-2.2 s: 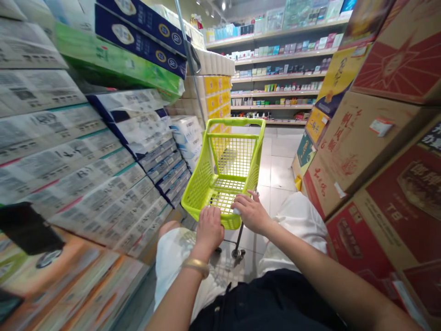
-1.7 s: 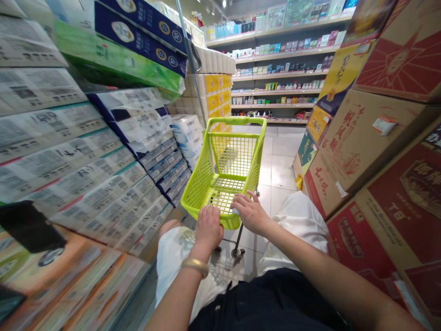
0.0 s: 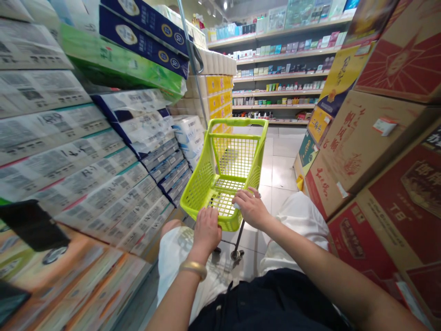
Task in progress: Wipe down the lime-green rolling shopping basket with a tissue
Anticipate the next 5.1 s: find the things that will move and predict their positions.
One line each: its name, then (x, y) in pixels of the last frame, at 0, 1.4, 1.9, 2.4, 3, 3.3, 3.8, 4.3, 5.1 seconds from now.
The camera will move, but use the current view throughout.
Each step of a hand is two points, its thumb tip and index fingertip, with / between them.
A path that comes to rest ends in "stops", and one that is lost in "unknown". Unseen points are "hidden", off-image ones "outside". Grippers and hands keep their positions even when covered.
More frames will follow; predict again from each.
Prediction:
white tissue: (236, 205) (232, 213) (232, 212) (231, 211) (232, 210) (237, 193) (240, 194) (231, 209) (231, 203)
left hand: (215, 225)/(219, 218) (212, 225)/(217, 217) (213, 225)/(217, 217) (213, 225)/(216, 217) (213, 225)/(217, 218) (214, 225)/(218, 217) (215, 224)/(218, 218) (207, 226)/(212, 220) (225, 221)/(226, 209)
right hand: (240, 203)/(233, 204) (234, 211)/(228, 212) (235, 209)/(228, 210) (235, 209)/(228, 210) (236, 208)/(229, 210) (242, 198)/(234, 197) (245, 194)/(236, 193) (234, 207)/(228, 208) (234, 201)/(228, 200)

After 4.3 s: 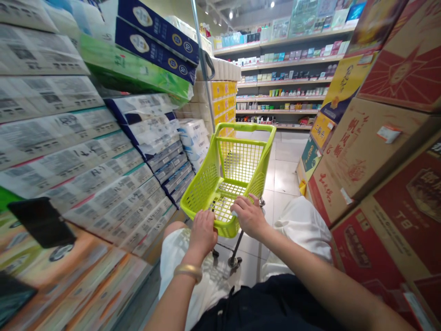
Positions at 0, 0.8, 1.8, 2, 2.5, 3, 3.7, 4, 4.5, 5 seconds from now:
white tissue: (234, 212) (234, 206) (235, 209) (243, 194) (243, 195) (241, 200) (238, 203) (239, 202) (238, 204) (236, 208)
left hand: (210, 228)/(216, 223) (228, 224)/(229, 212) (229, 231)/(230, 225) stops
right hand: (238, 210)/(231, 211) (237, 204)/(231, 203) (239, 208)/(231, 208) (248, 195)/(240, 194) (248, 196)/(240, 196) (246, 200)/(238, 200) (243, 205)/(235, 203) (244, 202)/(236, 201) (242, 203)/(235, 203) (240, 206)/(233, 206)

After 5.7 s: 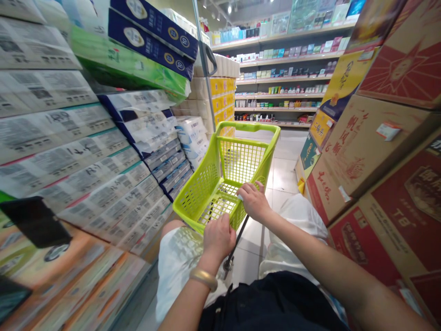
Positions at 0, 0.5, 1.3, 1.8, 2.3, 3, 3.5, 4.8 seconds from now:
lime-green rolling shopping basket: (228, 177) (228, 178) (232, 175) (236, 178) (239, 178) stops
white tissue: (240, 196) (241, 197) (229, 211) (242, 186) (231, 193) (225, 194) (253, 181) (254, 183)
left hand: (228, 228)/(229, 225) (227, 230)/(229, 227) (223, 228)/(224, 224) (203, 222)/(207, 215) (220, 213)/(219, 196) (215, 215)/(215, 197) (212, 214)/(213, 196) (213, 217)/(215, 200)
right hand: (245, 196)/(237, 196) (246, 197)/(238, 197) (232, 211)/(227, 209) (247, 187)/(239, 186) (235, 194)/(229, 193) (229, 196)/(225, 195) (259, 181)/(251, 179) (257, 186)/(251, 182)

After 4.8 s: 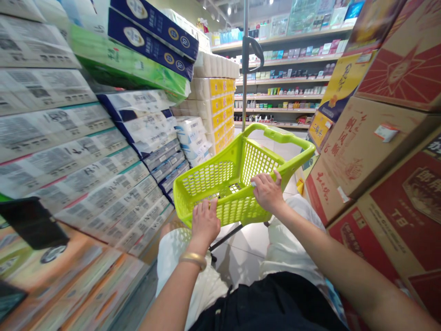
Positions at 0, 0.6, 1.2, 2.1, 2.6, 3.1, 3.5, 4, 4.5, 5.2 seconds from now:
white tissue: (254, 184) (240, 188) (224, 196) (220, 192) (246, 180) (225, 194) (252, 179) (231, 189) (233, 190) (252, 180)
right hand: (257, 186)/(251, 183) (241, 195)/(238, 189) (222, 202)/(223, 188) (222, 195)/(219, 189) (247, 180)/(244, 180) (227, 197)/(222, 193) (252, 183)/(248, 179) (241, 195)/(232, 191) (240, 193)/(233, 192) (259, 184)/(250, 184)

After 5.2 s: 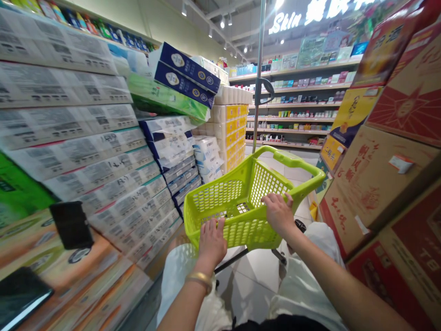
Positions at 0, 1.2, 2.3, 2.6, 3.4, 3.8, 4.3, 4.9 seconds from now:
white tissue: (263, 200) (241, 210) (230, 213) (269, 200) (266, 200) (257, 206) (253, 207) (266, 203)
left hand: (220, 239)/(223, 220) (223, 240)/(226, 221) (215, 235)/(223, 214) (209, 231)/(217, 211) (236, 237)/(239, 210) stops
right hand: (270, 205)/(261, 204) (247, 216)/(239, 215) (239, 219)/(231, 212) (275, 207)/(265, 198) (269, 205)/(261, 200) (262, 208)/(253, 205) (259, 210)/(250, 207) (273, 206)/(262, 202)

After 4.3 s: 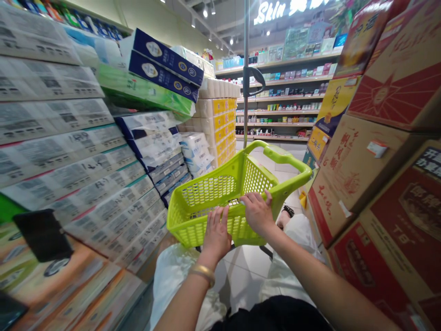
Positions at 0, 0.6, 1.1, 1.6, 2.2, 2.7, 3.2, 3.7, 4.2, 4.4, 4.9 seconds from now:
white tissue: (242, 201) (255, 196) (255, 195) (260, 193) (256, 196) (254, 197) (260, 195) (255, 197) (288, 180) (292, 177) (279, 193)
left hand: (224, 233)/(227, 207) (225, 234)/(228, 206) (227, 232)/(229, 206) (227, 233)/(228, 207) (227, 234)/(228, 209) (230, 233)/(229, 208) (231, 229)/(229, 208) (228, 231)/(228, 209) (228, 230)/(228, 208) (225, 230)/(227, 209) (207, 224)/(207, 203)
right hand: (248, 203)/(239, 201) (261, 199)/(251, 195) (261, 196)/(252, 195) (265, 196)/(256, 192) (260, 200)/(251, 195) (259, 200)/(250, 196) (265, 198)/(255, 193) (261, 200)/(251, 196) (290, 182)/(281, 179) (297, 178)/(287, 177) (286, 197)/(274, 191)

